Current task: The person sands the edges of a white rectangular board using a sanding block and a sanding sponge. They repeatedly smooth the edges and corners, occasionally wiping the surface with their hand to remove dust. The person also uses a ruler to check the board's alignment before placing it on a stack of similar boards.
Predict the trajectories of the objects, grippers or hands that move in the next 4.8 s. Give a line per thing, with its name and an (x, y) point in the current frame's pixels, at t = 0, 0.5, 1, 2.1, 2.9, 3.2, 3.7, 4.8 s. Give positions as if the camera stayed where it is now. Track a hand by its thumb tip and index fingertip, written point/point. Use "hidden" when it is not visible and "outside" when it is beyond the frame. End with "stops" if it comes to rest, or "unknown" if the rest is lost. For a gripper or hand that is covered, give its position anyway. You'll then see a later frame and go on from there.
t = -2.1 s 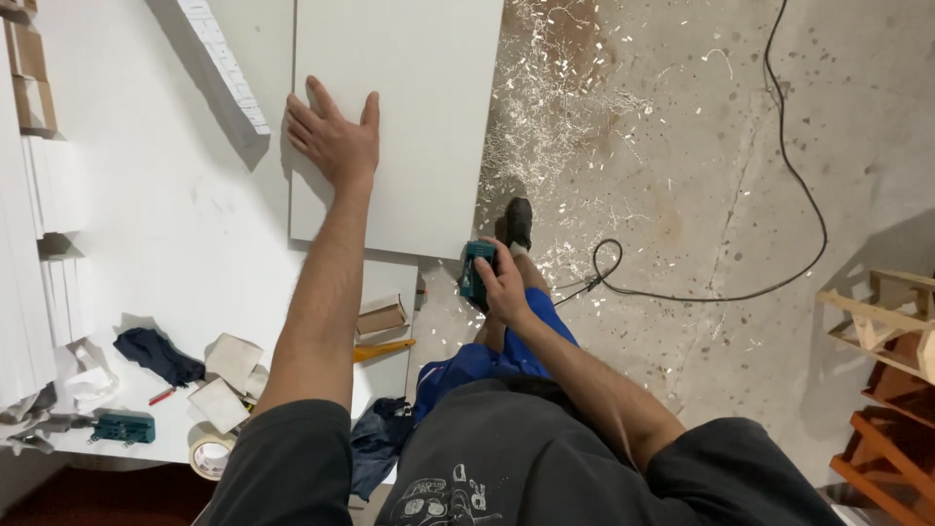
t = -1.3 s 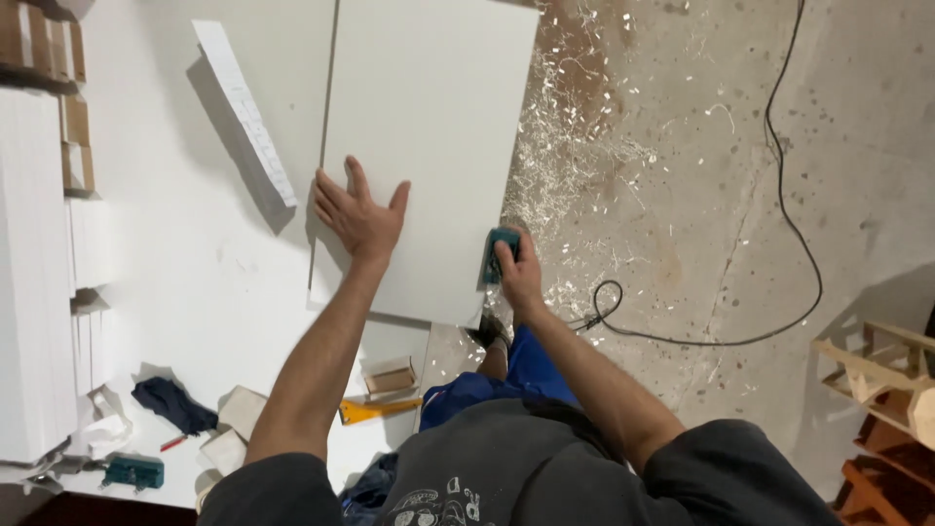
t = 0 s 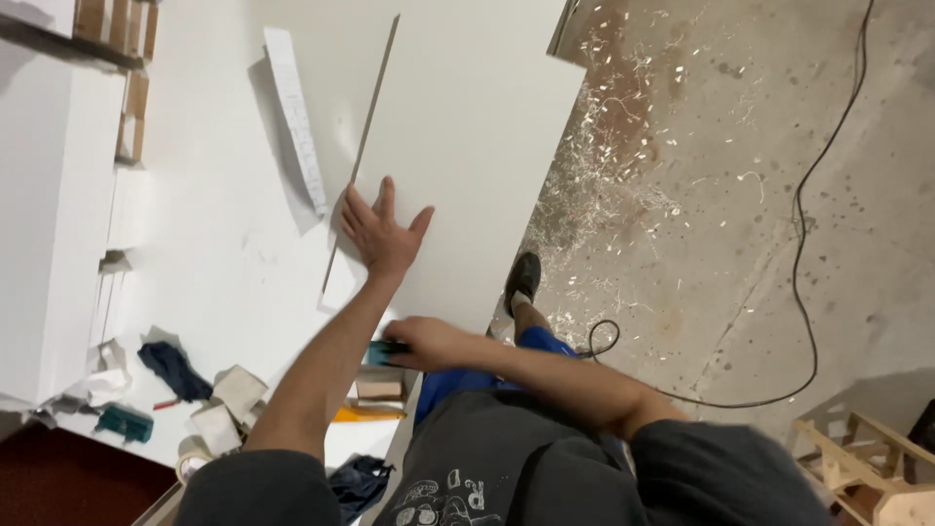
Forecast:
teal edge trimmer: (380, 352) (287, 338) stops
sanding block: (378, 387) (382, 391) (387, 396) (515, 267) (500, 302) (506, 274) (479, 353) (512, 276)
right hand: (389, 363)/(383, 340) (350, 390)/(363, 385) (393, 406)/(379, 405) (510, 288)/(517, 267) (495, 305)/(488, 308) (501, 292)/(503, 277) (475, 373)/(478, 360) (505, 293)/(510, 282)

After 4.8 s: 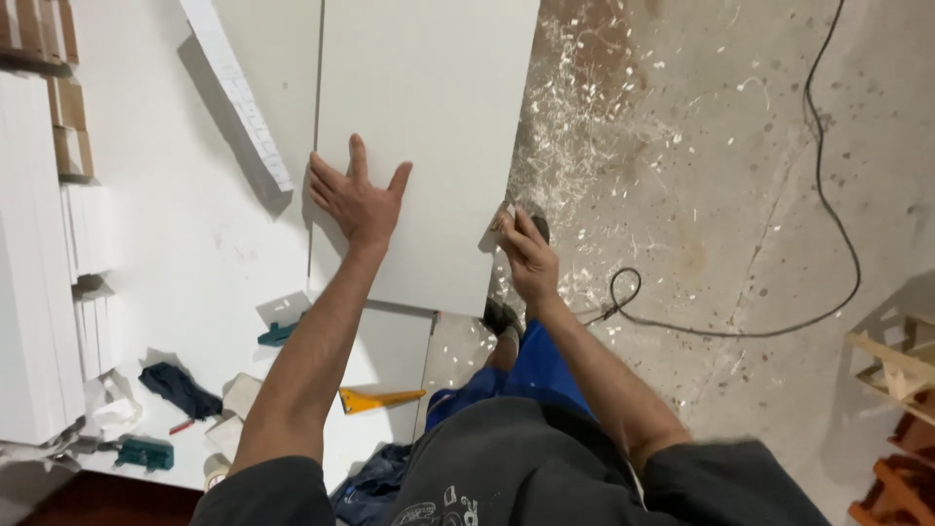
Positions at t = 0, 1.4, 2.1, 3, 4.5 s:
sanding block: (505, 219) (541, 4) outside outside (400, 339)
yellow scraper: (374, 400) (374, 400) (374, 400) (374, 400) (459, 343)
right hand: (502, 239)/(504, 224) (545, 29)/outside (537, 14)/outside outside (459, 339)/(450, 333)

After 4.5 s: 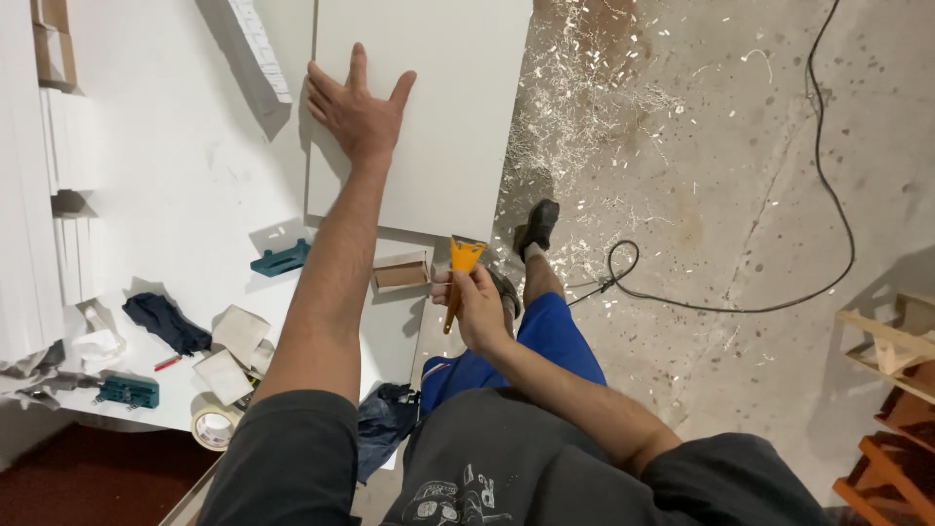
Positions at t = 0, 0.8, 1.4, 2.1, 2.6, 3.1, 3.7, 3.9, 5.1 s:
sanding block: (400, 272) (400, 272) (400, 272) (400, 272) (400, 272) (400, 272) (405, 259) (497, 242) (503, 170)
yellow scraper: (460, 272) (483, 221) (528, 35) outside (530, 115) (375, 325) (366, 334) stops
left hand: (410, 74)/(358, 48) (409, 71)/(356, 44) (414, 71)/(356, 35) (413, 68)/(359, 41) (512, 102)/(503, 89) (291, 280)/(300, 280) (321, 245)/(307, 254) (389, 157)/(372, 151) (446, 90)/(413, 36)
right hand: (459, 270)/(451, 265) (481, 211)/(478, 217) (523, 29)/(520, 35) outside (532, 135)/(525, 112) (391, 331)/(374, 320) (402, 287)/(391, 258) (512, 222)/(495, 215) (499, 189)/(503, 163)

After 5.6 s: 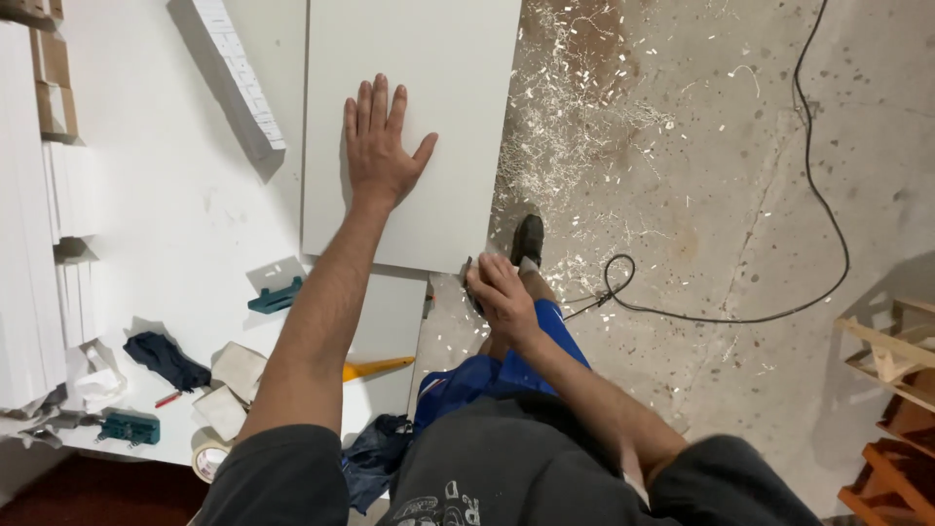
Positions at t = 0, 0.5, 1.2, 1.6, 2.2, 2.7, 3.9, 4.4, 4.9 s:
sanding block: (481, 269) (486, 197) (496, 114) (486, 117) (509, 35) outside (486, 76) (468, 165) (463, 228)
left hand: (433, 134)/(401, 86) (438, 143)/(423, 95) (441, 155)/(423, 105) (440, 152)/(423, 103) (440, 153)/(423, 103) (442, 153)/(423, 101) (439, 148)/(421, 101) stops
right hand: (477, 290)/(470, 274) (498, 197)/(483, 210) (489, 127)/(487, 112) (488, 133)/(486, 117) (518, 34)/(518, 7) outside (493, 121)/(483, 102) (468, 184)/(459, 172) (460, 250)/(452, 229)

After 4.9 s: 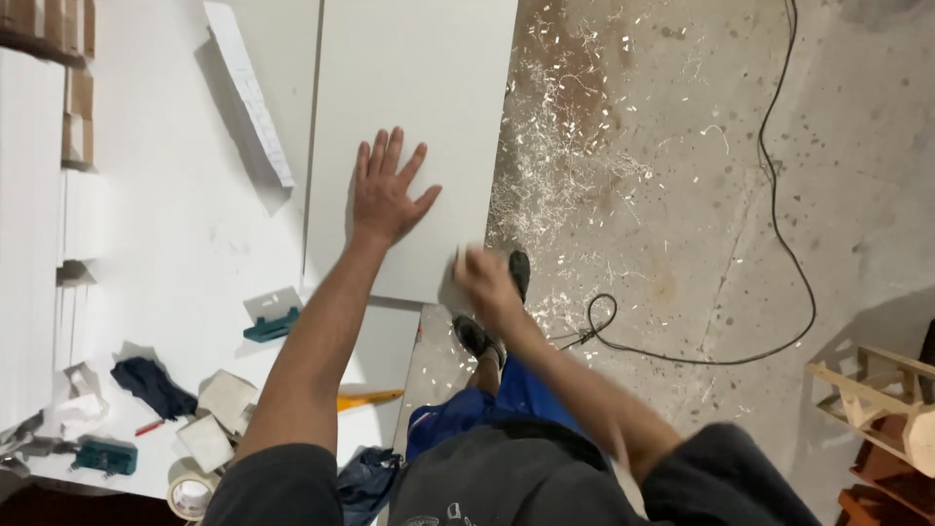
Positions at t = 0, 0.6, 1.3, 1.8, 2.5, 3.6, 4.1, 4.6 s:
sanding block: (463, 263) (490, 50) (450, 322) (399, 336) stops
yellow scraper: (364, 399) (364, 399) (364, 399) (360, 402) (463, 344) (505, 83) outside outside
right hand: (460, 284)/(453, 264) (481, 85)/(474, 72) (448, 332)/(444, 307) (354, 425)/(347, 384) (465, 338)/(459, 343) (510, 70)/(505, 73) outside (434, 7)/outside

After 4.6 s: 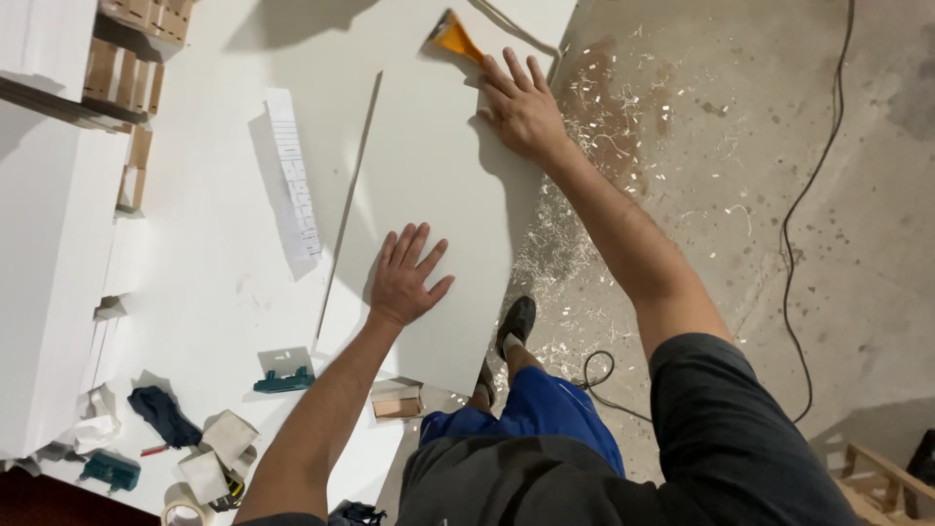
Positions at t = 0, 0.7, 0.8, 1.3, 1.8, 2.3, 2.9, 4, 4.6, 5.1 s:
left hand: (452, 274)/(445, 241) (450, 273)/(443, 240) (449, 273)/(443, 241) (449, 268)/(441, 235) (450, 270)/(442, 236) (452, 271)/(445, 238) (452, 271)/(446, 238) (522, 314)/(518, 280) (458, 369)/(457, 366) (452, 418)/(426, 404)
right hand: (478, 109)/(478, 81) (444, 303)/(464, 262) (440, 338)/(454, 300) (462, 381)/(473, 364) (478, 360)/(480, 356) (512, 237)/(517, 237) (576, 102)/(560, 119) (551, 330)/(494, 348) (524, 148)/(529, 161) (515, 169)/(510, 172)

